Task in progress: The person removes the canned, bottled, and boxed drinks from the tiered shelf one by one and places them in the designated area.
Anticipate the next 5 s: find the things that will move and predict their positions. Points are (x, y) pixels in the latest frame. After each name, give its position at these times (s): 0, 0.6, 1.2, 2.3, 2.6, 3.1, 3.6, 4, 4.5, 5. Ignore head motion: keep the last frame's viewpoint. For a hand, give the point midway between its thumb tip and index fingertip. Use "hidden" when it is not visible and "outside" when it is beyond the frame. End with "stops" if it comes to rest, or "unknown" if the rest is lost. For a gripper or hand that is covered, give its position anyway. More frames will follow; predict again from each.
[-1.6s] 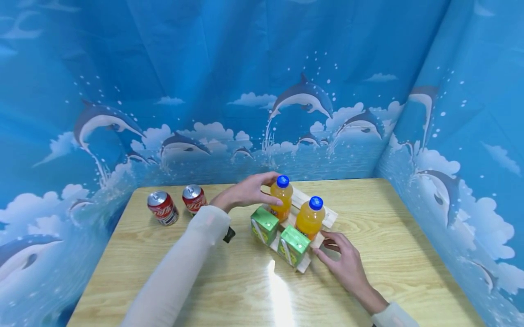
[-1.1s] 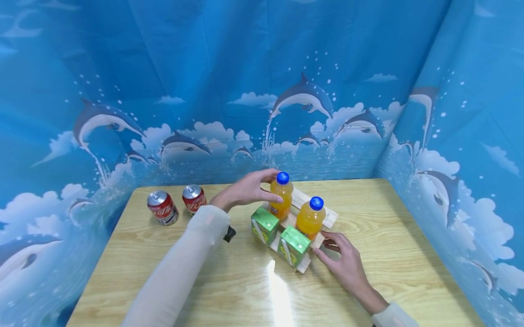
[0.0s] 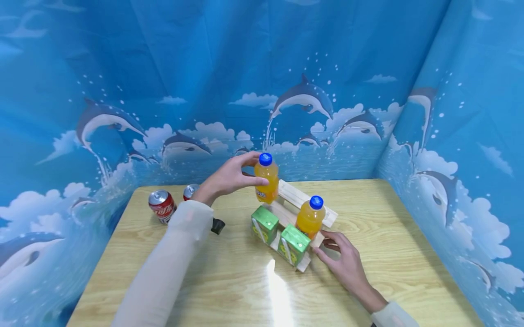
orange soda bottle with blue cap: (266, 179) (246, 179) (231, 185) (204, 196) (196, 199) (184, 205) (170, 214) (162, 220) (149, 223) (137, 229)
left hand: (268, 168) (248, 169) (231, 175) (203, 185) (194, 188) (181, 194) (168, 202) (156, 208) (138, 211) (126, 215)

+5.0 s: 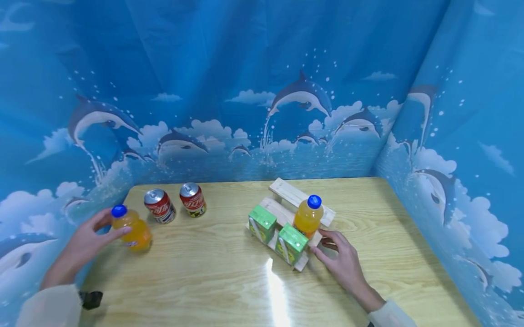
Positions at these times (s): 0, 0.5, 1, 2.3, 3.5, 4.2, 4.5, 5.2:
left hand: (121, 215) (118, 220) (121, 221) (121, 204) (158, 188) (190, 187) (207, 185) (236, 185)

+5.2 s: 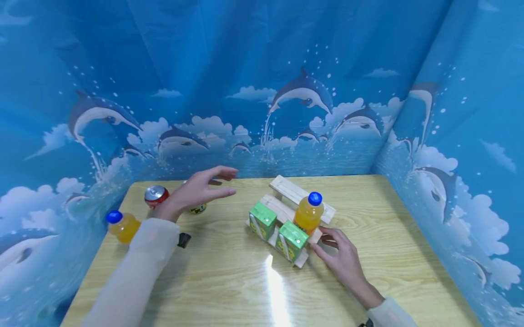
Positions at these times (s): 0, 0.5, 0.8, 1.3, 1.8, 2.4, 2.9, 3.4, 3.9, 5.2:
orange soda bottle with blue cap: (309, 213) (309, 213) (309, 213) (309, 213) (309, 213) (309, 213) (309, 213) (309, 213) (309, 213) (306, 201)
left hand: (236, 181) (256, 182) (267, 185) (282, 191) (296, 196) (308, 199) (317, 206) (319, 211) (319, 211) (315, 194)

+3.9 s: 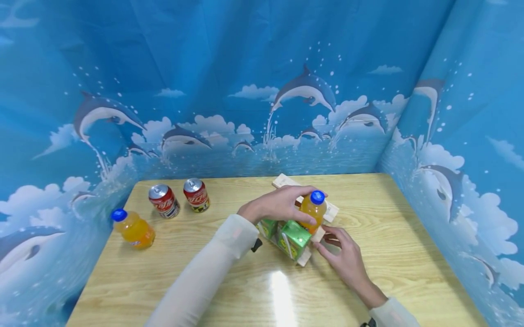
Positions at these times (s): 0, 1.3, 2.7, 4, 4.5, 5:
orange soda bottle with blue cap: (312, 212) (309, 199) (262, 175) (225, 181) (214, 188) (203, 193)
left hand: (322, 210) (317, 192) (267, 165) (229, 171) (217, 178) (205, 183)

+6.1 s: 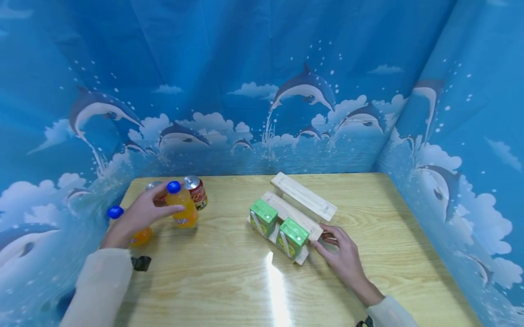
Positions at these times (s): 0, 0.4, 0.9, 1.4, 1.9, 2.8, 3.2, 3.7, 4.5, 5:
orange soda bottle with blue cap: (181, 205) (178, 210) (173, 214) (172, 217) stops
left hand: (181, 194) (177, 198) (172, 203) (174, 205) (174, 206) (173, 205) (173, 199) (176, 190) (199, 185) (223, 191)

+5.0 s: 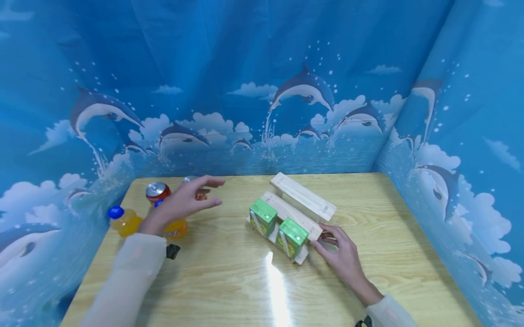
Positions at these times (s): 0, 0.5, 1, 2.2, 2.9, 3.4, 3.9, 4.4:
green drink carton: (264, 218) (264, 218) (264, 218) (263, 219) (260, 219) (251, 215) (237, 212) (224, 211)
left hand: (223, 191) (243, 197) (258, 206) (268, 214) (263, 214) (253, 210) (239, 205) (228, 202)

